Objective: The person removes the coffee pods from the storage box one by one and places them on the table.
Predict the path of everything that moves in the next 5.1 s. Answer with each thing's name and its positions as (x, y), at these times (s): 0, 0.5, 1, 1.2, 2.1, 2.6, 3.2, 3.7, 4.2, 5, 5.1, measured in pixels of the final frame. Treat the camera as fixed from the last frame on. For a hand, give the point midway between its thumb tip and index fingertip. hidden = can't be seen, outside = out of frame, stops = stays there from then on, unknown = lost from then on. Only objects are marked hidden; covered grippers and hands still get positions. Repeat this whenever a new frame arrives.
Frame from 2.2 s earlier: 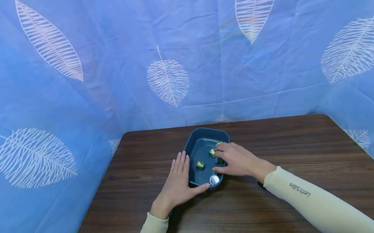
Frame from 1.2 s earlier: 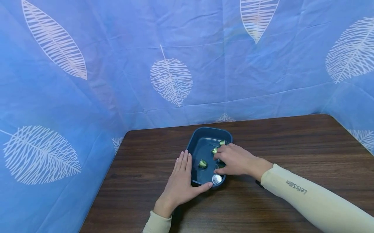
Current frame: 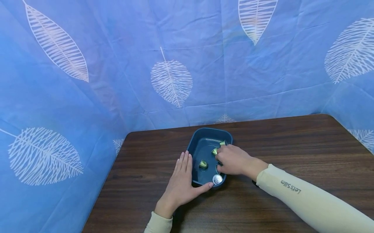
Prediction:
green coffee pod with silver lid: hidden hidden hidden hidden hidden hidden hidden hidden (215, 148) (253, 138) (257, 140)
right hand: (224, 165) (223, 164) (221, 167) (221, 168) (220, 168) (219, 168) (218, 168) (217, 167) (221, 153) (260, 143) (263, 145)

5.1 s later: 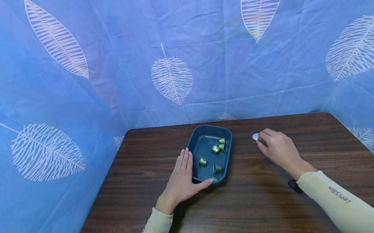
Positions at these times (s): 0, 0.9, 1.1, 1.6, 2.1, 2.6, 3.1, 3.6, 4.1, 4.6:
green coffee pod with silver lid: (257, 137) (264, 144) stops
right hand: (262, 143) (271, 150) (269, 150) (266, 149) (265, 146) (259, 143) (248, 140) (241, 140) (236, 140) (227, 143)

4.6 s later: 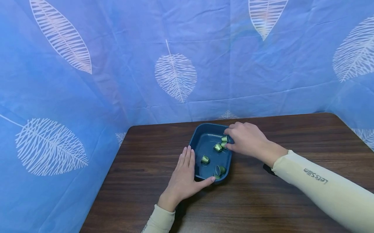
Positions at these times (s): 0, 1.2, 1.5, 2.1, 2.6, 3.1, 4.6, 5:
right hand: (230, 142) (216, 156) (216, 158) (214, 163) (213, 163) (211, 163) stops

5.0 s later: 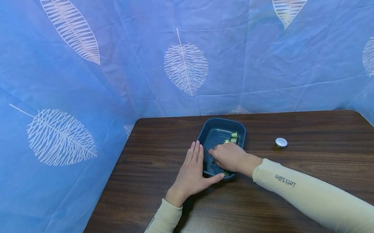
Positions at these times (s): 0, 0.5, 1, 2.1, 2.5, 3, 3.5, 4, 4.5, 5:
green coffee pod with silver lid: hidden hidden hidden hidden hidden hidden (218, 153) (222, 149) (240, 134) (268, 145)
right hand: (217, 159) (218, 160) (219, 158) (219, 159) (218, 159) (218, 160) (220, 154) (226, 151) (245, 139) (271, 150)

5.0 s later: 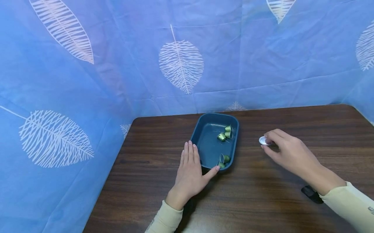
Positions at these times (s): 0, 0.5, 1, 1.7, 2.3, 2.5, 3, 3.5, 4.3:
green coffee pod with silver lid: (265, 140) (276, 145) (282, 153) (283, 161) (285, 164) (284, 163) (285, 162) (292, 153) (296, 139)
right hand: (268, 146) (278, 148) (282, 156) (288, 167) (289, 171) (288, 170) (289, 166) (295, 156) (299, 142)

